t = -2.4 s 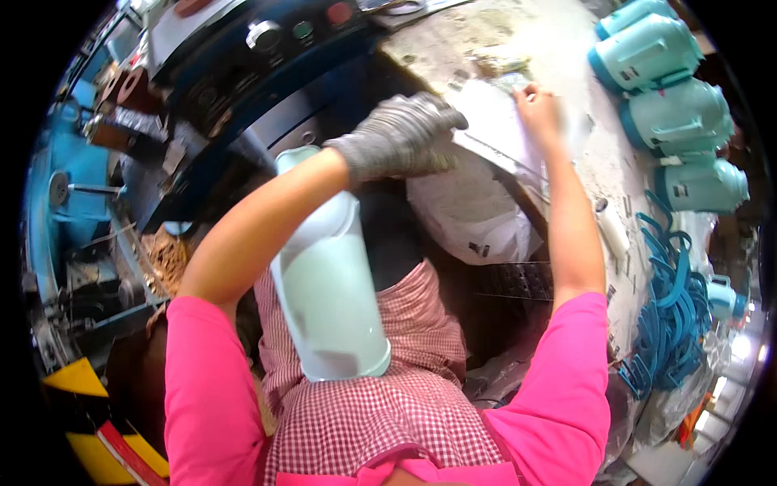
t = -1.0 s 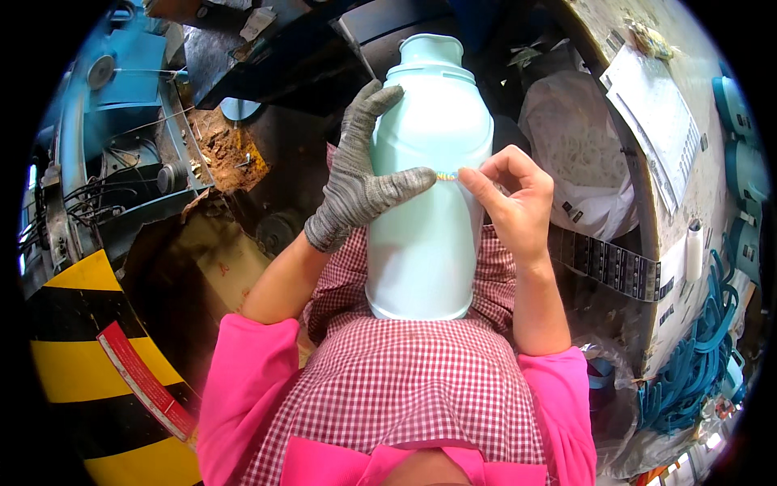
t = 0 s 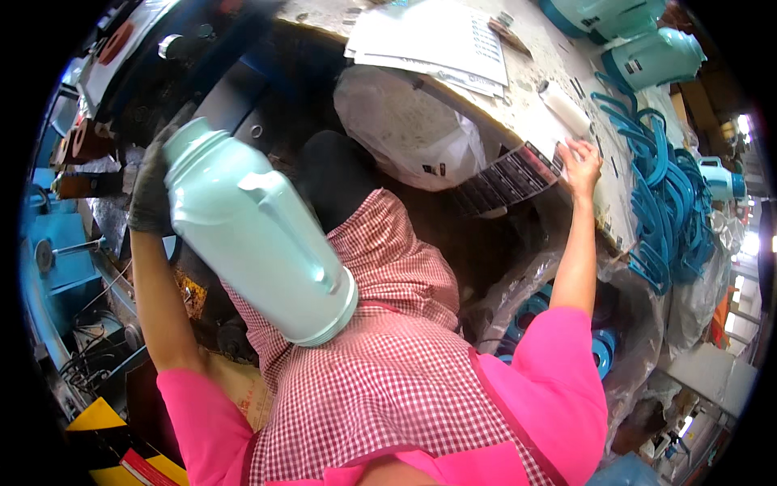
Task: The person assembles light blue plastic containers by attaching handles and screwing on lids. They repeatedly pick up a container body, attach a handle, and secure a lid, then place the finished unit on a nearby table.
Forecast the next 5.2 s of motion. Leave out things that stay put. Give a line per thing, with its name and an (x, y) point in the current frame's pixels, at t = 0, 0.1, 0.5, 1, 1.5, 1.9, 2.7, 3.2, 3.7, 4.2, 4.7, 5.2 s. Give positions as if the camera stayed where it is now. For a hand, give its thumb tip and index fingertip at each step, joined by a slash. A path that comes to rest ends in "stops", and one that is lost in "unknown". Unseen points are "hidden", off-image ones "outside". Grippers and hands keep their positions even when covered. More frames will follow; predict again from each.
light blue container body: (257, 233) (276, 228) (285, 224) (286, 229) (299, 226) outside hidden hidden hidden hidden hidden hidden
light blue container body: hidden hidden hidden hidden hidden hidden (109, 300) (139, 290) (165, 234) (298, 273) (288, 286) (291, 291)
teal carry handle: hidden hidden hidden hidden hidden hidden hidden hidden hidden hidden (618, 38) (243, 141)
small black label: hidden hidden hidden (319, 284) (329, 315) (184, 73) hidden hidden hidden hidden hidden hidden
left hand: (167, 139)/(195, 121) (205, 128)/(217, 130) (233, 121)/(242, 127) (236, 117)/(245, 122) (273, 99)/(269, 100) unknown
right hand: (558, 146)/(568, 139) (564, 145)/(572, 143) (498, 165)/(501, 164) (315, 270)/(319, 266) (353, 115)/(381, 87) (496, 31)/outside unknown

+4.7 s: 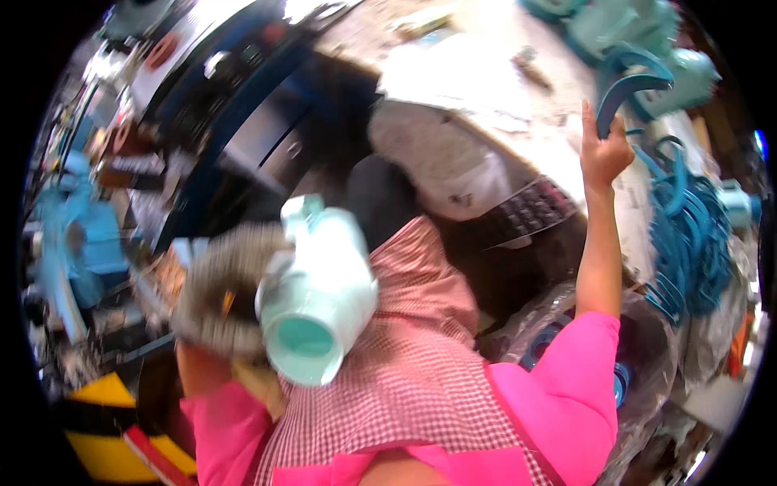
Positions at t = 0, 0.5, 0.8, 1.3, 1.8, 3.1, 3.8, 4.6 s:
light blue container body: (318, 292) (318, 299) (348, 301) (343, 309) (243, 190) (311, 236) (262, 266) (250, 292)
teal carry handle: (631, 75) (289, 162) (313, 180) (317, 194) (139, 194) (375, 288) (316, 309) (313, 313)
teal screw-on lid: hidden hidden hidden hidden hidden (580, 253) (265, 170) (211, 215)
left hand: (280, 338)/(287, 271) (245, 264)/(250, 246) (289, 250)/(293, 244) (295, 290)/(294, 255) (149, 199)/(134, 193) (257, 155)/(274, 143) (255, 237)/(221, 130) (252, 266)/(183, 209)
right hand: (591, 110)/(602, 127) (357, 237)/(359, 252) (404, 231)/(390, 239) (431, 233)/(419, 272) (375, 210)/(368, 208) (597, 273)/(617, 241) (316, 111)/(292, 127) (228, 213)/(226, 176)

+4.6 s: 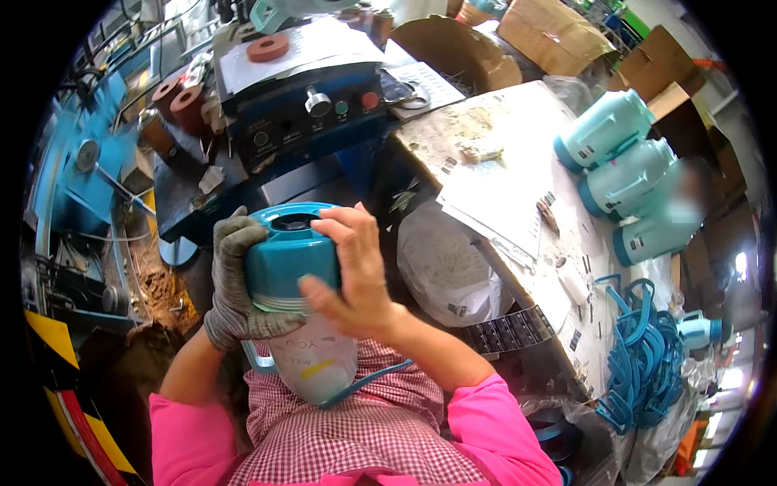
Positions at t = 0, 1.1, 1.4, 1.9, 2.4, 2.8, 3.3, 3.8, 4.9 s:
light blue container body: (310, 340) (271, 454) (257, 396) (290, 354) (306, 324) (298, 321) (263, 364) (317, 440) (624, 220)
teal carry handle: (370, 377) (355, 362) (348, 343) (366, 333) (370, 326) (365, 329) hidden hidden hidden
teal screw-on lid: (294, 253) (291, 256) (287, 252) (314, 237) (329, 231) (317, 236) (325, 246) (403, 262) (603, 230)
left hand: (305, 315)/(267, 231) (307, 281)/(283, 213) (314, 260)/(289, 209) (333, 251)/(319, 196) (345, 235)/(332, 192) (334, 242)/(326, 198) (345, 212)/(339, 208) (398, 207)/(389, 213) (183, 363)/(182, 367)
right hand: (318, 262)/(328, 227) (322, 220)/(318, 215) (316, 211)/(316, 213) (344, 201)/(338, 203) (364, 195)/(348, 195) (343, 198)/(337, 197) (351, 211)/(351, 208) (336, 346)/(334, 320) (638, 231)/(649, 234)

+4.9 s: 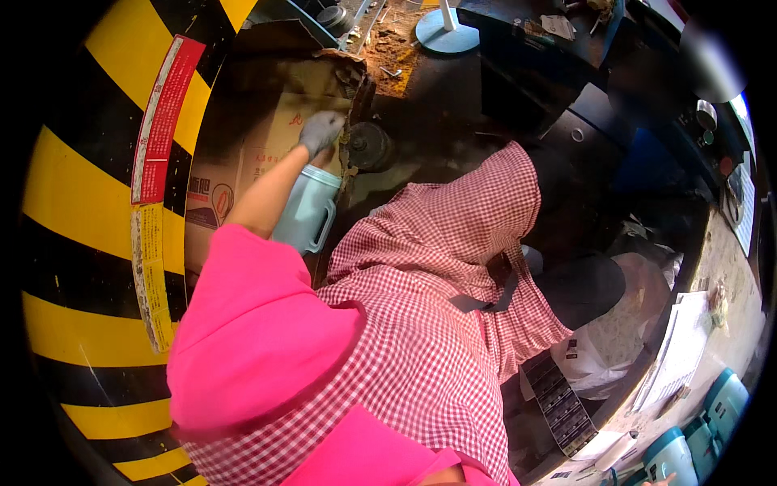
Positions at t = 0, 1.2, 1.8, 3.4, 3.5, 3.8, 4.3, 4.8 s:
light blue container body: (670, 459) (687, 476) stops
light blue container body: (306, 211) (540, 194) (575, 218) (521, 61) (517, 64) (532, 77) (573, 101) (571, 178)
left hand: (346, 118)/(340, 120) (455, 120)/(437, 75) (451, 74)/(460, 77) (497, 38)/outside (483, 27)/outside (514, 56)/(465, 2) (558, 105)/(520, 28) (571, 257)/(582, 134)
right hand: (661, 477)/outside (592, 300)/(594, 281) (607, 373)/(616, 315) (611, 290)/(612, 290) (595, 297)/(598, 297) (580, 311)/(582, 310) (589, 305)/(594, 304) (595, 321)/(600, 316)

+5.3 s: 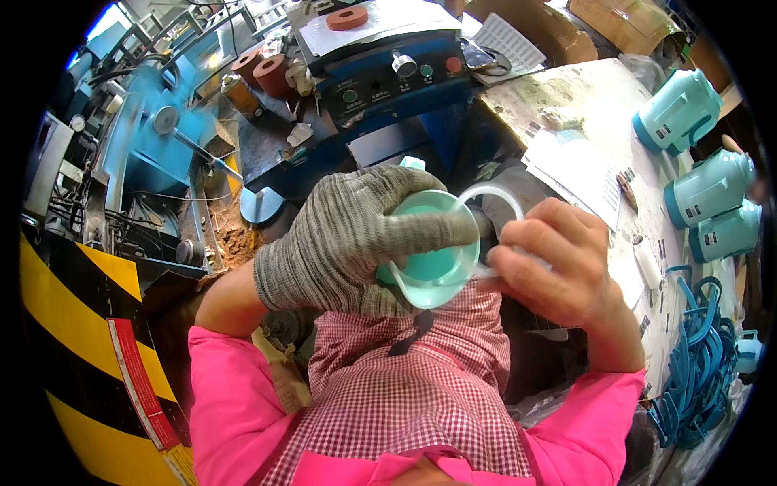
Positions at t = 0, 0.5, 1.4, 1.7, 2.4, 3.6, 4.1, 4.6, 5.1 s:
light blue container body: (427, 249) (454, 274) (415, 262) (415, 262) (415, 262) (414, 250) (417, 262) stops
small utility knife: (626, 191) (626, 191) (633, 182) (610, 164) (625, 177) (583, 164) (466, 233) (465, 231) (615, 189)
clear logo sticker: hidden hidden hidden hidden hidden hidden (421, 239) (421, 235) (403, 234)
left hand: (413, 302)/(463, 220) (450, 324)/(482, 264) (514, 163)/(517, 145) (553, 186)/(559, 172) (553, 188)/(557, 173) (416, 154)/(413, 141) (397, 214)/(396, 190) (408, 222)/(397, 187) (444, 227)/(452, 186)
right hand: (495, 271)/(509, 248) (506, 318)/(510, 308) (631, 190)/(637, 182) (605, 166)/(611, 167) (616, 172)/(618, 175) (562, 157)/(576, 170) (437, 235)/(455, 244) (438, 234)/(456, 245) (602, 172)/(605, 187)

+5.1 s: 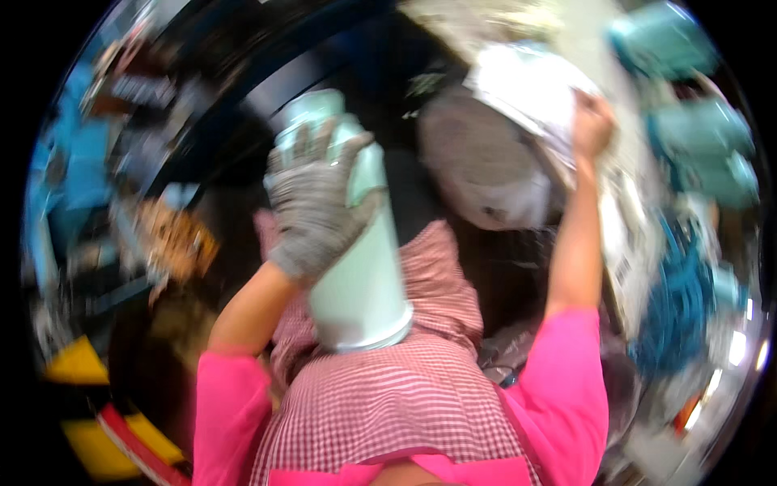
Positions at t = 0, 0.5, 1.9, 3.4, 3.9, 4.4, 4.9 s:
light blue container body: (342, 225) (331, 237) (335, 228) (351, 226) (519, 70) hidden hidden
small black label: hidden hidden (597, 217) (377, 300) (370, 79) hidden hidden
left hand: (366, 192)/(365, 139) (330, 108)/(310, 112) (288, 104)/(299, 109) (325, 96)/(334, 101) unknown
right hand: (570, 89)/(575, 106) (619, 204)/(621, 202) (585, 212)/(599, 207) (395, 268)/(436, 219) (685, 154)/(686, 102) unknown

